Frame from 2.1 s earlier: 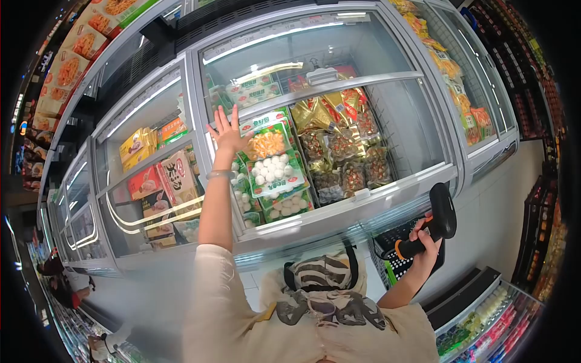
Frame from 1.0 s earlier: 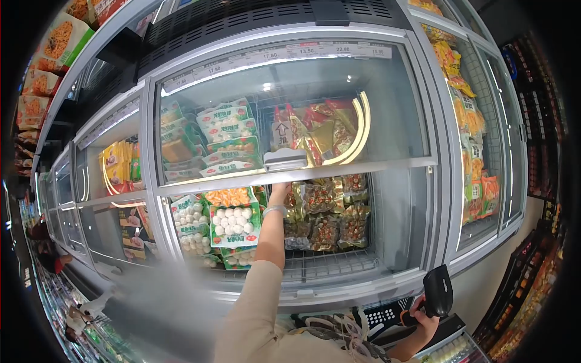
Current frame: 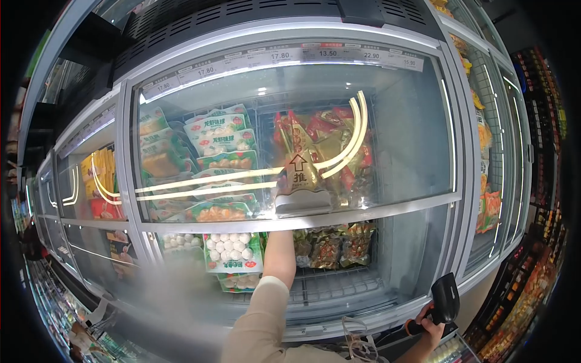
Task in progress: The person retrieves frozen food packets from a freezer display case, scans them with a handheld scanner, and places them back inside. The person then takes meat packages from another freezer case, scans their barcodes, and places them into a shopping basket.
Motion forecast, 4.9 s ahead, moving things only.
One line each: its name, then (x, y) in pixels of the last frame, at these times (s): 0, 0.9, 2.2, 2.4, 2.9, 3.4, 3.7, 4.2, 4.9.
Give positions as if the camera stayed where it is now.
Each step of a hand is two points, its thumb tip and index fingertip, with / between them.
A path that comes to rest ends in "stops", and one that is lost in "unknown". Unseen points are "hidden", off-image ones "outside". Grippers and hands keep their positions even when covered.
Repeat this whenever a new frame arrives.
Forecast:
black handheld barcode scanner: (442, 302) outside outside outside outside outside outside outside outside
gold triangular food packet: (299, 159) outside outside outside outside outside outside outside (305, 352)
left hand: (280, 171)/(284, 170) outside outside outside outside outside outside outside outside/(293, 351)
right hand: (424, 321)/(433, 302) outside outside outside outside outside outside outside outside

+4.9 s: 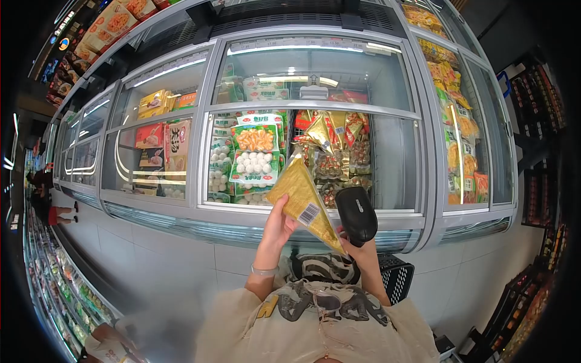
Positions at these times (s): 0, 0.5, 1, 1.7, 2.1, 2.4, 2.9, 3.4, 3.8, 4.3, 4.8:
black handheld barcode scanner: (357, 217) (395, 205) (396, 198) (407, 206) (409, 205) (413, 206) (411, 205) (407, 204) (410, 209) (408, 222) (398, 231)
gold triangular food packet: (302, 201) (302, 152) (302, 144) (301, 152) stops
sliding glass freezer lid: (313, 73) (313, 73) (313, 73) (313, 73) (313, 73) (313, 73) (313, 73) (318, 69) (319, 107) (316, 155) (310, 146)
left hand: (285, 195)/(294, 190) (304, 147)/(302, 149) (311, 145)/(303, 146) (162, 217)/(157, 215) (156, 164)/(148, 159) (181, 148)/(173, 150) (210, 111)/(206, 110) (331, 100)/(321, 86) (336, 157)/(323, 141) (335, 224)/(322, 202) (274, 237)/(276, 238)
right hand: (339, 241)/(343, 221) (385, 219)/(387, 206) (384, 211)/(385, 203) (394, 218)/(398, 206) (394, 219)/(399, 205) (397, 219)/(403, 205) (395, 218)/(401, 206) (392, 218)/(395, 207) (394, 224)/(397, 211) (392, 239)/(396, 225) (382, 249)/(388, 228)

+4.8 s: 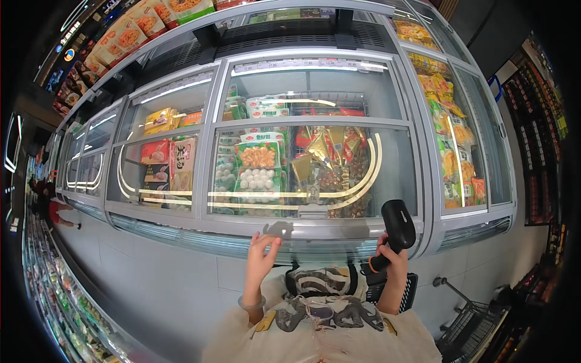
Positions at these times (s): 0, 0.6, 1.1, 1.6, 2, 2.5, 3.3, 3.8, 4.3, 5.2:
black handheld barcode scanner: (396, 231) (334, 248) (271, 256) (292, 205) (299, 187) (308, 175) (294, 169) (251, 174) (203, 183) (203, 183)
left hand: (278, 242)/(279, 243) (201, 311)/(199, 307) (141, 299)/(138, 295) (140, 301)/(133, 298) (124, 291)/(119, 289) (107, 275)/(104, 274) (103, 266)/(101, 264) (78, 248)/(76, 250) (89, 231)/(86, 230) (119, 258)/(111, 250)
right hand: (381, 248)/(386, 230) (311, 261)/(321, 252) (247, 263)/(260, 257) (270, 214)/(299, 202) (286, 198)/(309, 185) (294, 180)/(316, 174) (277, 179)/(305, 171) (248, 172)/(255, 157) (115, 232)/(99, 229) (104, 259)/(99, 259)

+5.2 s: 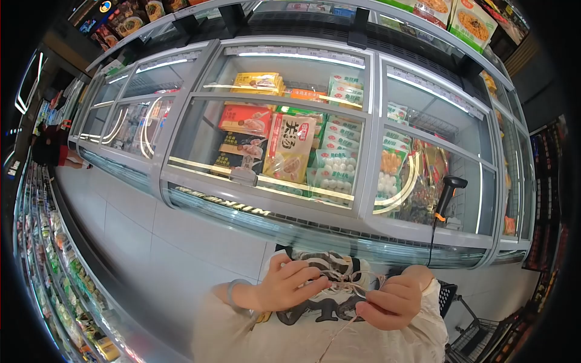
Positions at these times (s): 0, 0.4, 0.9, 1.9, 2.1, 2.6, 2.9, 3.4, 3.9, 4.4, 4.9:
black handheld barcode scanner: (448, 191) (448, 191) (448, 191) (448, 191) (448, 191) (448, 191) (448, 191) (448, 191) (448, 191) (457, 191) (485, 269)
left hand: (325, 287)/(324, 279) (323, 299)/(328, 290) (263, 328)/(260, 325) unknown
right hand: (361, 302)/(360, 306) (378, 310)/(384, 312) (411, 336)/(422, 331) unknown

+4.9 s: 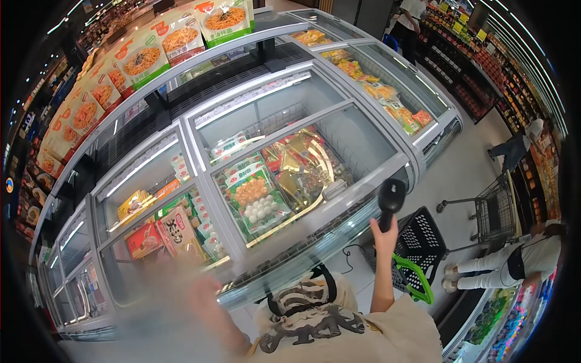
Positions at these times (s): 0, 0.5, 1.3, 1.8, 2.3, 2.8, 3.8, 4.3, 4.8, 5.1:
black handheld barcode scanner: (390, 201) (436, 267) (409, 294) (361, 342) outside outside outside outside outside outside
black shopping basket with green handle: (413, 251) (410, 251) (392, 272) (361, 310) (330, 342) outside outside outside outside outside
left hand: (204, 286)/(200, 276) (226, 278)/(225, 269) (159, 318)/(159, 311) (138, 348)/(136, 342) outside (107, 362)/(105, 358) (94, 353)/(93, 349) (84, 339)/(83, 337) (90, 324)/(84, 316) (94, 320)/(87, 313)
right hand: (372, 221)/(383, 213) (422, 276)/(433, 274) (395, 296)/(407, 293) (350, 340)/(365, 336) outside outside outside outside outside outside

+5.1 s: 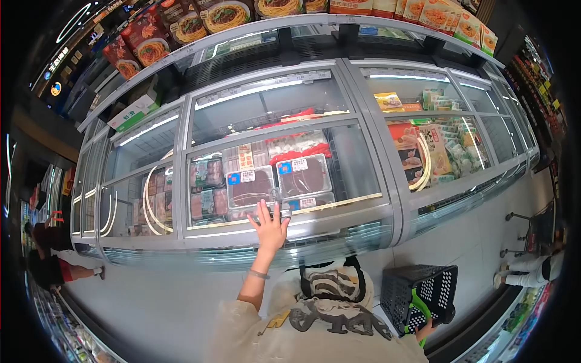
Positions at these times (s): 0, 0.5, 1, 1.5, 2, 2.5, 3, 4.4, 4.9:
black handheld barcode scanner: (442, 316) (443, 317) (439, 299) (414, 218) (376, 193) (370, 193) (369, 190) (379, 189) (382, 210)
sliding glass freezer lid: (280, 172) (271, 140) (270, 110) stops
white meat tray with blue label: (303, 176) (303, 176) (303, 176) (303, 176) (303, 176) (304, 179) (308, 176) (301, 174) (275, 171)
left hand: (288, 220)/(275, 203) (284, 173)/(269, 155) (278, 137)/(266, 120) (234, 187)/(236, 186) (258, 175)/(258, 176) (287, 179)/(286, 189) (284, 176)/(289, 186) (286, 174)/(288, 176) (243, 193)/(248, 186)
right hand: (431, 317)/(434, 318) (433, 317)/(435, 317) (428, 303)/(433, 304) (398, 235)/(405, 221) (361, 212)/(365, 197) (354, 210)/(360, 199) (353, 208)/(358, 195) (363, 211)/(367, 199) (362, 234)/(367, 214)

